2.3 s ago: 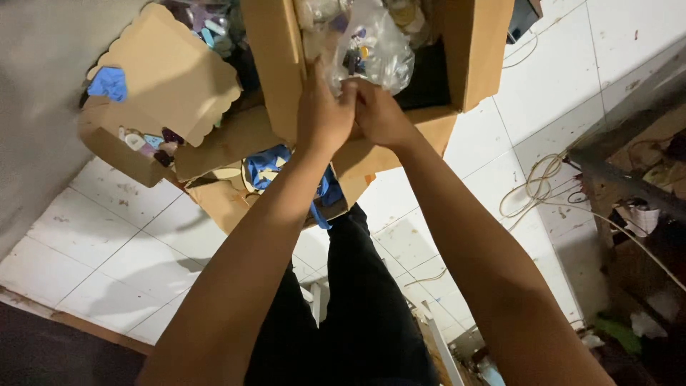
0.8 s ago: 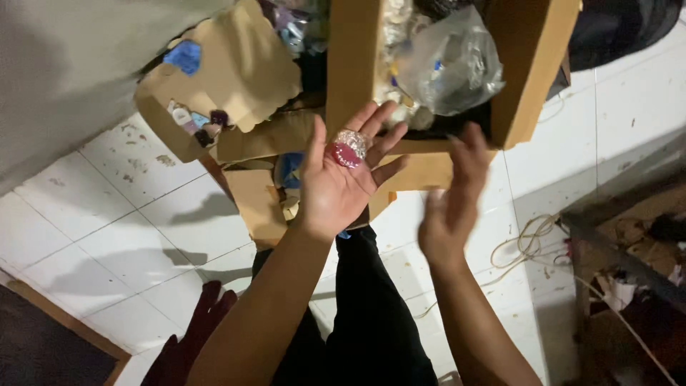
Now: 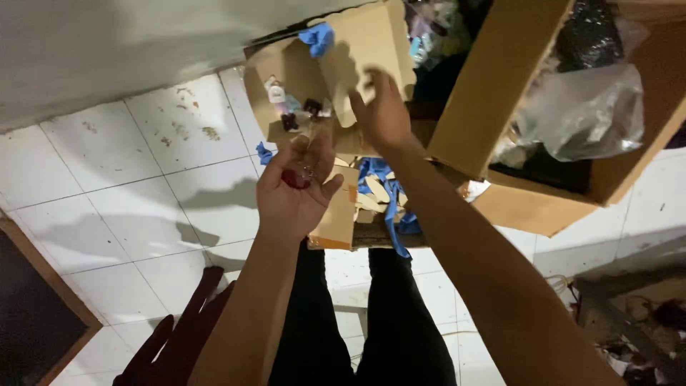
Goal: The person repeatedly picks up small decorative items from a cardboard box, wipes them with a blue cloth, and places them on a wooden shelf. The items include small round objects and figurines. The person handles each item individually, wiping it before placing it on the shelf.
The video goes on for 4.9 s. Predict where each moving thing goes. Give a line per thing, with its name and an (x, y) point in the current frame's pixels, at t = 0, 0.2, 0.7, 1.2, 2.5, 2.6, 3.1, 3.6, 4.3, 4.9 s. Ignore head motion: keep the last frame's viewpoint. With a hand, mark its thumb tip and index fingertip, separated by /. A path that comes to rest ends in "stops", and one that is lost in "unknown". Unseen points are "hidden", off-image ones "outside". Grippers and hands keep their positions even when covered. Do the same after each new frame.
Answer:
red and clear oval ornament: (299, 175) (255, 166) (149, 227) hidden hidden hidden hidden hidden hidden hidden
small blue cloth: (316, 39) (317, 36) (348, 160) hidden hidden hidden hidden hidden hidden hidden
left hand: (285, 147)/(304, 143) (242, 141)/(257, 132) (136, 213)/(164, 188) unknown
right hand: (352, 89)/(363, 70) (303, 48)/(331, 30) (340, 169)/(349, 170) unknown

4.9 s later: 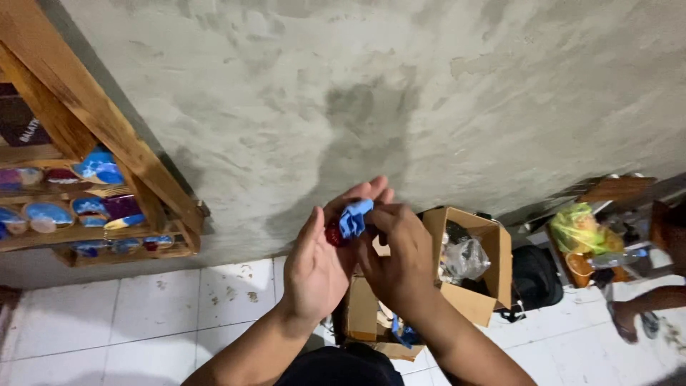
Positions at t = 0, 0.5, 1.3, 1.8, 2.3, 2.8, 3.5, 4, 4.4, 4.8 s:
red and clear oval ornament: (338, 231) (288, 214) hidden hidden (310, 202) (295, 200) (300, 199) (312, 200) (356, 202) (393, 203)
small blue cloth: (355, 218) (320, 202) (303, 196) (319, 184) (333, 202) (300, 222) (299, 227) (310, 235) (351, 203) (389, 199)
left hand: (318, 210)/(368, 189) (269, 198)/(317, 172) (255, 186)/(300, 158) (282, 191)/(297, 156) (296, 192)/(321, 166) (260, 198)/(315, 193) (278, 193)/(328, 176) (288, 195)/(335, 179) (328, 197)/(364, 178) (386, 179)/(413, 166)
right hand: (359, 251)/(350, 255) (333, 214)/(327, 199) (312, 204)/(317, 200) (323, 197)/(325, 190) (330, 210)/(323, 198) (318, 224)/(316, 213) (321, 225)/(322, 213) (335, 234)/(333, 225) (361, 221)/(361, 216) (408, 207)/(411, 204)

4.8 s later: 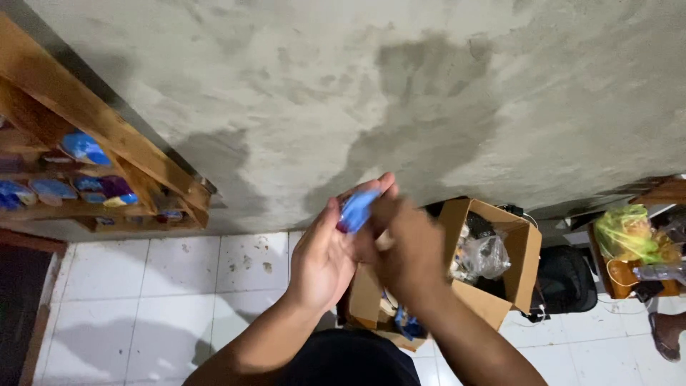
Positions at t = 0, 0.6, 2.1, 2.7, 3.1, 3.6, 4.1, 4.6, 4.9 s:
red and clear oval ornament: (346, 223) (460, 198) hidden (495, 174) (513, 185) (499, 193) (521, 200) (515, 199) (506, 205)
small blue cloth: (358, 209) (426, 217) (465, 193) (495, 177) (537, 166) (517, 177) (529, 186) (513, 186) (500, 186)
left hand: (336, 196)/(381, 177) (447, 193)/(479, 171) (471, 187)/(491, 164) (510, 177)/(512, 166) (516, 189)/(515, 176) (503, 198)/(489, 178) (522, 207)/(507, 177) (520, 206)/(514, 183) (516, 207)/(512, 189)
right hand: (381, 219)/(383, 217) (455, 214)/(458, 214) (458, 223)/(460, 222) (490, 197)/(483, 191) (543, 179)/(530, 173) (525, 193)/(517, 170) (540, 208)/(529, 187) (516, 213)/(503, 195) (509, 221)/(496, 204)

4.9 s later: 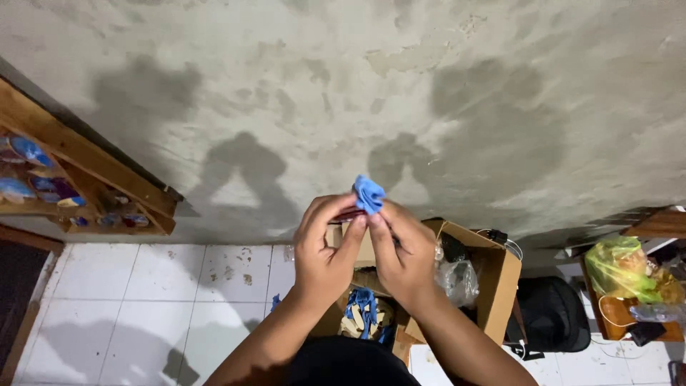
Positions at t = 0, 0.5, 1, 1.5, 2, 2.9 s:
red and clear oval ornament: (349, 212) (334, 211) (338, 217) (353, 224) (339, 254) (305, 258)
small blue cloth: (369, 195) (363, 207) (364, 206) (374, 218) (357, 250) (346, 222)
left hand: (361, 215)/(355, 196) (343, 211)/(323, 196) (345, 215)/(335, 203) (347, 229)/(344, 215) (340, 260)/(335, 256) (304, 265)/(300, 256)
right hand: (377, 231)/(363, 213) (374, 223)/(361, 203) (358, 240)/(344, 237) (375, 232)/(369, 223) (357, 264)/(353, 255) (389, 223)/(376, 229)

